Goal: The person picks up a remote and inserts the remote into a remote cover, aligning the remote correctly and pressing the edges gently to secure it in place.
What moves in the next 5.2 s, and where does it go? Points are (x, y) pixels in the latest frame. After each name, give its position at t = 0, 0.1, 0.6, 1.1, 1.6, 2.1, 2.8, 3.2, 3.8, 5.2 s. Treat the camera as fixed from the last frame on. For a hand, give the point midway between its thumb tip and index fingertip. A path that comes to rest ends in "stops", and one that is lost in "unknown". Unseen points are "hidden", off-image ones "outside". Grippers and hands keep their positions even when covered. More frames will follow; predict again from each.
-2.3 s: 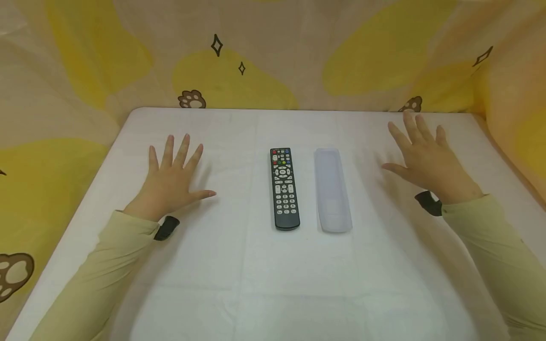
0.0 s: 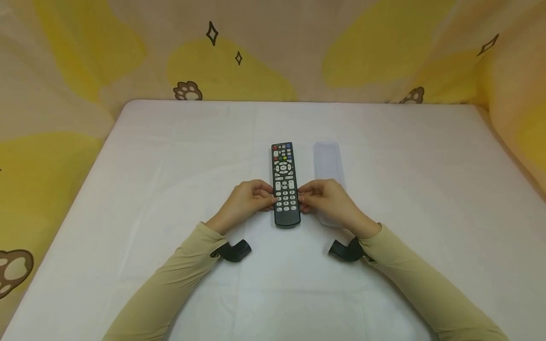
left hand: (272, 197) (272, 197) (273, 195) (274, 196) (276, 199) (280, 201) (283, 202) (284, 198) (282, 199) (279, 198)
right hand: (296, 197) (296, 197) (297, 196) (297, 196) (295, 195) (290, 198) (285, 203) (286, 201) (288, 197) (291, 199)

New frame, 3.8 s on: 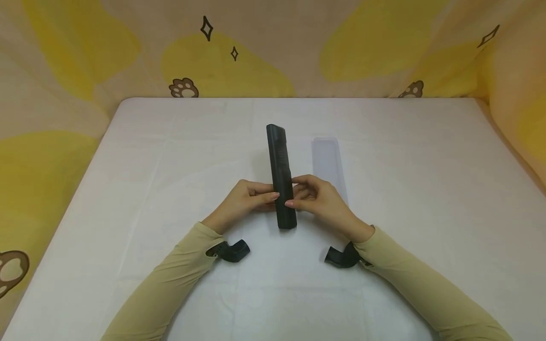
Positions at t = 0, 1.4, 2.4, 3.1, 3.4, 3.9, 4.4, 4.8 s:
left hand: (279, 194) (276, 194) (271, 195) (266, 187) (266, 187) (266, 185) (277, 186) (313, 192)
right hand: (286, 193) (288, 194) (289, 197) (289, 199) (287, 198) (290, 194) (316, 183) (332, 181)

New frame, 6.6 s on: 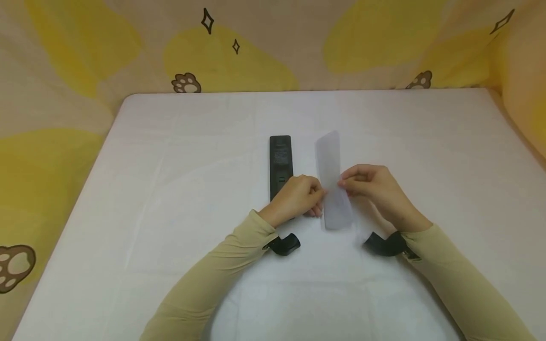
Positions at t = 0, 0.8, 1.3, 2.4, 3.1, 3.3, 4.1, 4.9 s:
black remote control: (281, 174) (281, 174) (281, 174) (281, 174) (281, 174) (281, 174) (281, 174) (300, 170)
translucent silicone remote cover: (333, 180) (323, 180) (330, 184) (330, 177) (326, 175) (311, 169) (251, 181) (276, 178)
left hand: (323, 197) (318, 190) (317, 189) (326, 183) (326, 177) (311, 169) (250, 179) (276, 176)
right hand: (338, 182) (335, 181) (338, 181) (343, 171) (339, 173) (334, 176) (297, 186) (303, 179)

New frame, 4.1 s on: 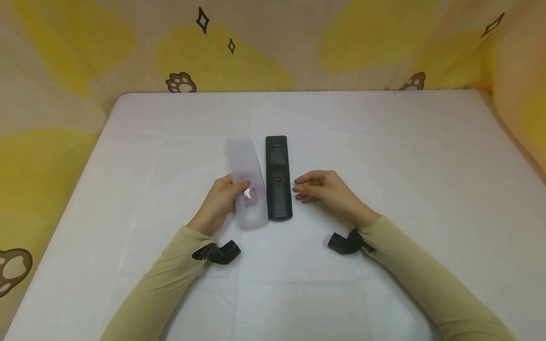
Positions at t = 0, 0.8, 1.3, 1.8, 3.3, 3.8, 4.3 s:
black remote control: (278, 176) (298, 171) (306, 173) (306, 173) (295, 178) (294, 193) (294, 197)
translucent silicone remote cover: (247, 182) (273, 179) (271, 173) (260, 163) (252, 153) (238, 144) (235, 140)
left hand: (246, 179) (272, 176) (269, 173) (261, 166) (254, 153) (242, 150) (242, 148)
right hand: (293, 186) (299, 179) (312, 182) (311, 182) (303, 193) (300, 200) (300, 202)

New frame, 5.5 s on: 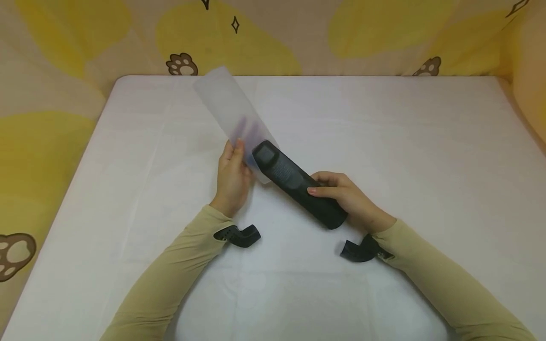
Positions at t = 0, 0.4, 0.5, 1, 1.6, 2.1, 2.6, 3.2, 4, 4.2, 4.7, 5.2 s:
black remote control: (299, 185) (298, 180) (298, 180) (297, 182) (296, 181) (297, 179) (296, 177) (286, 160) stops
translucent silicone remote cover: (238, 125) (237, 122) (237, 121) (246, 127) (253, 131) (259, 134) (262, 135) (255, 113) (259, 124) (260, 125) (266, 128) (268, 129)
left hand: (241, 133) (241, 132) (247, 132) (259, 135) (269, 142) (274, 145) (275, 144) (265, 121) (270, 131) (271, 132) (278, 137) (279, 140)

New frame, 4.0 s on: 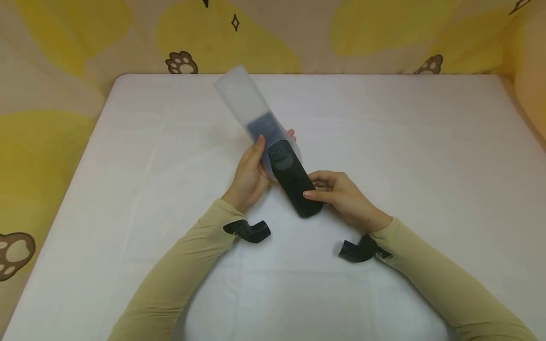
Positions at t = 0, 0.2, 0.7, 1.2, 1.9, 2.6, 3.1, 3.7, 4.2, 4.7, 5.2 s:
black remote control: (285, 165) (285, 164) (286, 163) (287, 162) (275, 155) (278, 154) (279, 153) stops
translucent silicone remote cover: (258, 124) (260, 124) (266, 128) (268, 129) (253, 123) (257, 123) (261, 125) (265, 127) (267, 129) (270, 131) (271, 133)
left hand: (270, 131) (271, 132) (278, 137) (279, 140) (264, 130) (270, 133) (275, 136) (277, 137) (279, 140) (283, 142) (283, 143)

